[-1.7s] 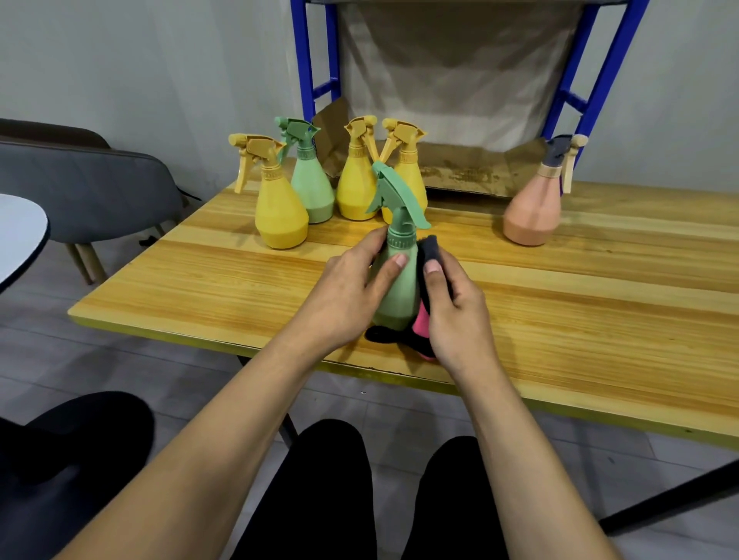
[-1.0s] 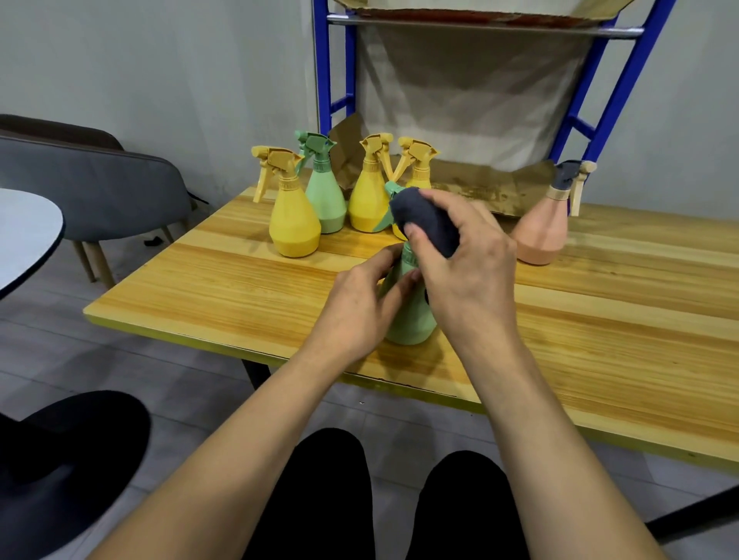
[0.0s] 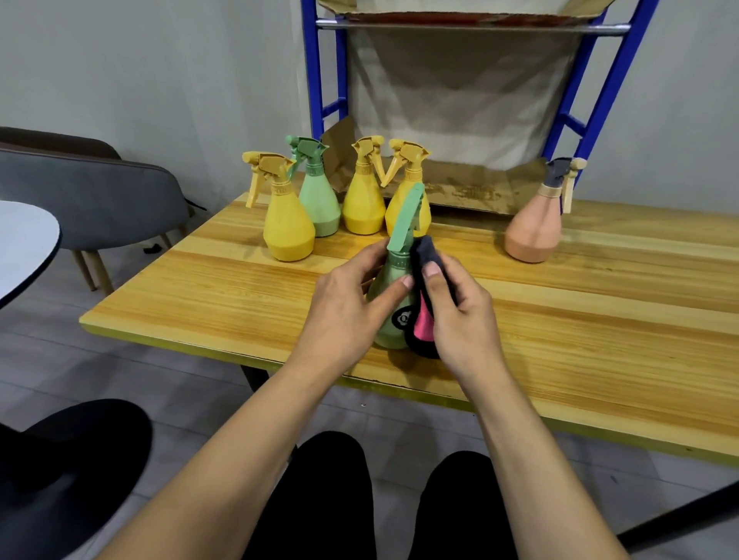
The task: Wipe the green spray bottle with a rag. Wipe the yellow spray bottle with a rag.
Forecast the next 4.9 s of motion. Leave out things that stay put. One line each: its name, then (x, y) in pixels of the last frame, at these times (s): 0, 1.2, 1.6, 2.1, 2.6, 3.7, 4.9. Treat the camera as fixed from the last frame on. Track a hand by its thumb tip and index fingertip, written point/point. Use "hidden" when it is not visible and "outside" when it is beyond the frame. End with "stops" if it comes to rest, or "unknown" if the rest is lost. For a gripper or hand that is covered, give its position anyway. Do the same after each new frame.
green spray bottle: (396, 283) (401, 275) (460, 262) (549, 260) (617, 241) (608, 240) (608, 240)
yellow spray bottle: (406, 188) (406, 188) (406, 188) (406, 188) (406, 188) (418, 197) (441, 277)
dark grey and pink rag: (424, 296) (467, 291) (499, 318) (549, 335) (558, 329) (494, 284) (501, 306)
left hand: (407, 279)/(399, 240) (428, 288)/(387, 250) (470, 274)/(449, 232) (557, 276)/(542, 224) (611, 253)/(598, 208) (419, 151)/(417, 134) (438, 288)/(410, 240)
right hand: (428, 264)/(413, 246) (474, 299)/(475, 275) (498, 326)/(503, 309) (554, 355)/(566, 334) (561, 345)/(568, 323) (501, 295)/(507, 278) (511, 315)/(513, 293)

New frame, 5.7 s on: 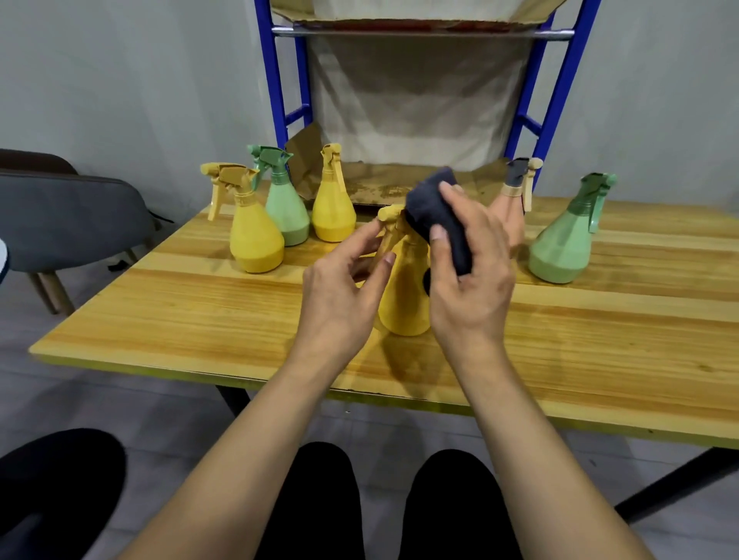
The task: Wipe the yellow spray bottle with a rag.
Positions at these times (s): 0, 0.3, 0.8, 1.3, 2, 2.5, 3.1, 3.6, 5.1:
yellow spray bottle: (405, 277) (390, 284) (394, 283) (404, 283) (398, 283) (411, 284) (410, 281) (411, 281) (402, 279)
dark grey and pink rag: (436, 219) (402, 229) (405, 228) (410, 220) (412, 219) (430, 215) (447, 234) (439, 287) (423, 302)
left hand: (388, 256)/(378, 221) (378, 258)/(377, 219) (377, 258)/(369, 218) (387, 256)/(398, 223) (381, 253)/(390, 214) (394, 252)/(407, 218) (383, 252)/(387, 219) (378, 250)/(379, 214) (398, 254)/(404, 231)
right hand: (442, 232)/(451, 195) (412, 257)/(415, 222) (418, 259)/(419, 224) (420, 224)/(408, 195) (422, 221)/(428, 191) (450, 219)/(453, 184) (450, 211)/(445, 212) (451, 252)/(438, 243) (429, 289)/(439, 255)

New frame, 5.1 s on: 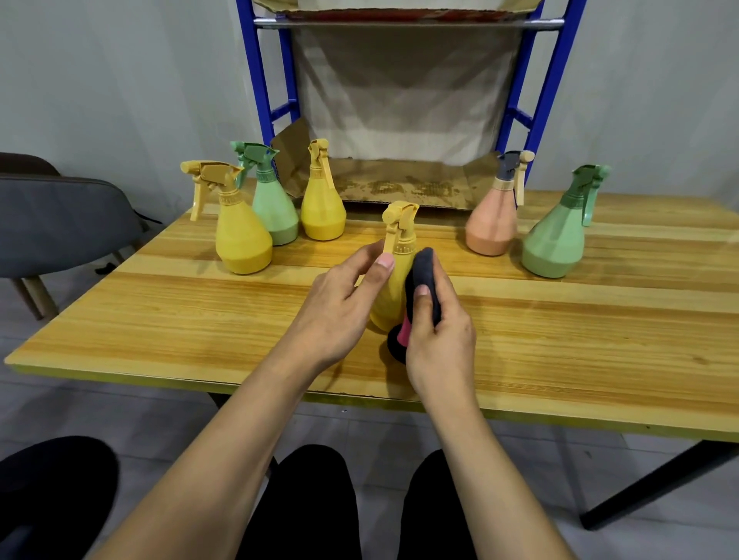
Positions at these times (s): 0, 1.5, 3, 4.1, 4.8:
yellow spray bottle: (394, 277) (394, 269) (371, 278) (366, 276) (378, 274)
dark grey and pink rag: (416, 300) (422, 307) (396, 293) (391, 285) (404, 313)
left hand: (389, 251)/(394, 228) (410, 254)/(390, 236) (398, 235)/(382, 216) (389, 217)/(377, 229) (395, 214)/(379, 220)
right hand: (422, 287)/(432, 252) (430, 295)/(435, 264) (404, 276)/(405, 244) (396, 272)/(403, 242) (410, 295)/(416, 264)

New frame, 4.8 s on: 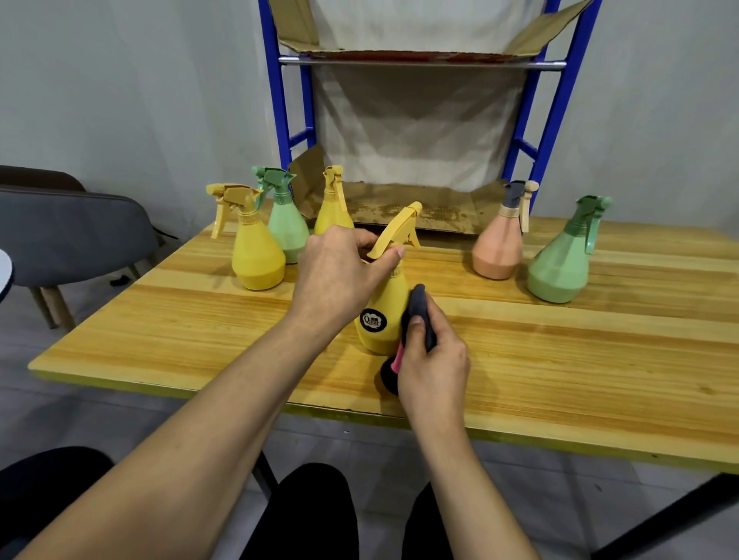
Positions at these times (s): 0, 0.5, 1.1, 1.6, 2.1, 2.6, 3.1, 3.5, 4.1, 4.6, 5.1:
yellow spray bottle: (386, 293) (384, 293) (370, 302) (377, 291) (369, 303) (373, 305) (377, 301) (382, 302) (380, 301) (379, 307) (378, 307)
dark grey and pink rag: (410, 333) (404, 326) (389, 311) (401, 335) (394, 321) (397, 318) (400, 306) (404, 308) (404, 316) (403, 314) (404, 324)
left hand: (403, 238)/(389, 242) (399, 237)/(384, 240) (400, 237)/(384, 246) (378, 274)/(383, 253) (385, 280)/(371, 254) (383, 281)/(373, 252) (391, 274)/(373, 251) (398, 272)/(377, 252) (386, 292)/(378, 263) (382, 296)/(374, 281) (390, 292)/(376, 281)
right hand: (416, 315)/(422, 285) (412, 312)/(418, 280) (395, 311)/(410, 276) (409, 322)/(419, 291) (403, 313)/(410, 279) (404, 310)/(412, 273) (408, 298)/(414, 267) (409, 303)/(418, 270) (410, 306)/(417, 270) (409, 306)/(417, 271) (410, 316)/(419, 281)

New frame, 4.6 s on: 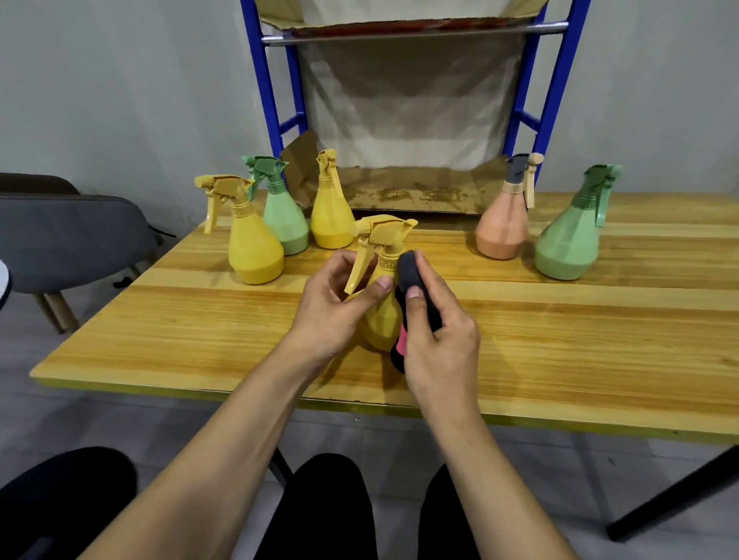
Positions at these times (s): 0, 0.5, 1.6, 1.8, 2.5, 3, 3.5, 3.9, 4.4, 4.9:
yellow spray bottle: (383, 294) (382, 294) (382, 292) (383, 291) (379, 259) (380, 267) (378, 291) (389, 290) stops
dark grey and pink rag: (409, 300) (410, 311) (419, 291) (433, 312) (422, 298) (418, 334) (400, 313) (414, 312) (413, 324) (417, 324)
left hand: (385, 282)/(377, 268) (394, 278)/(378, 267) (391, 273)/(375, 250) (393, 268)/(374, 247) (379, 240)/(363, 236) (378, 248)/(361, 236) (389, 271)/(376, 252) (403, 275)/(387, 253) (408, 266)/(374, 261) (379, 295)/(376, 264)
right hand: (414, 291)/(421, 254) (416, 302)/(423, 265) (417, 282)/(426, 240) (432, 303)/(440, 267) (443, 272)/(426, 257) (431, 286)/(413, 305) (412, 277)/(402, 256) (422, 285)/(410, 269) (416, 305)/(415, 274) (416, 300)/(422, 265)

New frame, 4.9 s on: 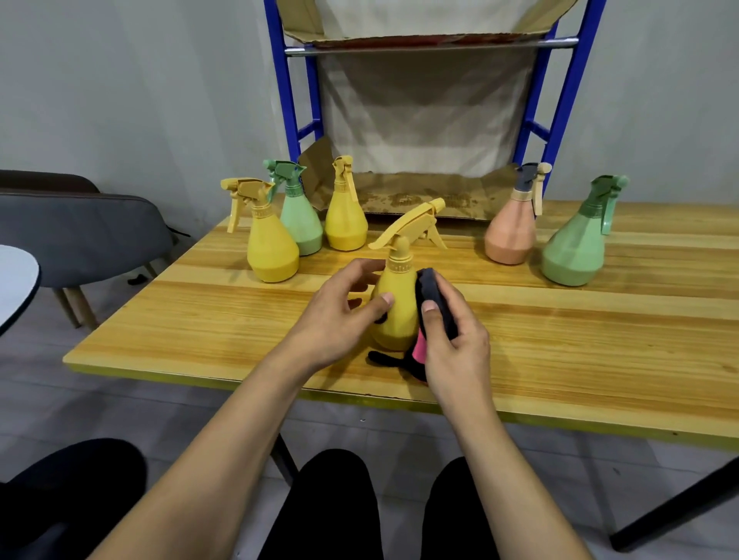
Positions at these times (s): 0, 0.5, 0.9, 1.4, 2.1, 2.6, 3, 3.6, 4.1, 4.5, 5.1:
yellow spray bottle: (397, 291) (390, 290) (388, 293) (393, 293) (387, 270) (394, 281) (396, 292) (399, 286) (402, 262) (428, 231) (441, 206)
dark grey and pink rag: (426, 323) (417, 312) (416, 318) (419, 323) (432, 309) (425, 347) (447, 236) (431, 242) (455, 303) (453, 300) (447, 295)
left hand: (391, 295)/(389, 266) (404, 298)/(379, 275) (400, 298)/(382, 273) (396, 296)/(384, 272) (390, 274)/(382, 249) (401, 288)/(384, 253) (403, 299)/(387, 263) (405, 293)/(387, 254) (409, 269)/(384, 234) (435, 238)/(410, 214) (417, 214)/(408, 201)
right hand: (426, 301)/(432, 268) (421, 292)/(423, 257) (419, 302)/(423, 264) (423, 300)/(426, 265) (446, 281)/(431, 258) (439, 302)/(425, 290) (438, 233)/(442, 193) (431, 240)/(442, 201) (456, 310)/(450, 282) (460, 310)/(453, 282) (451, 307)/(448, 282)

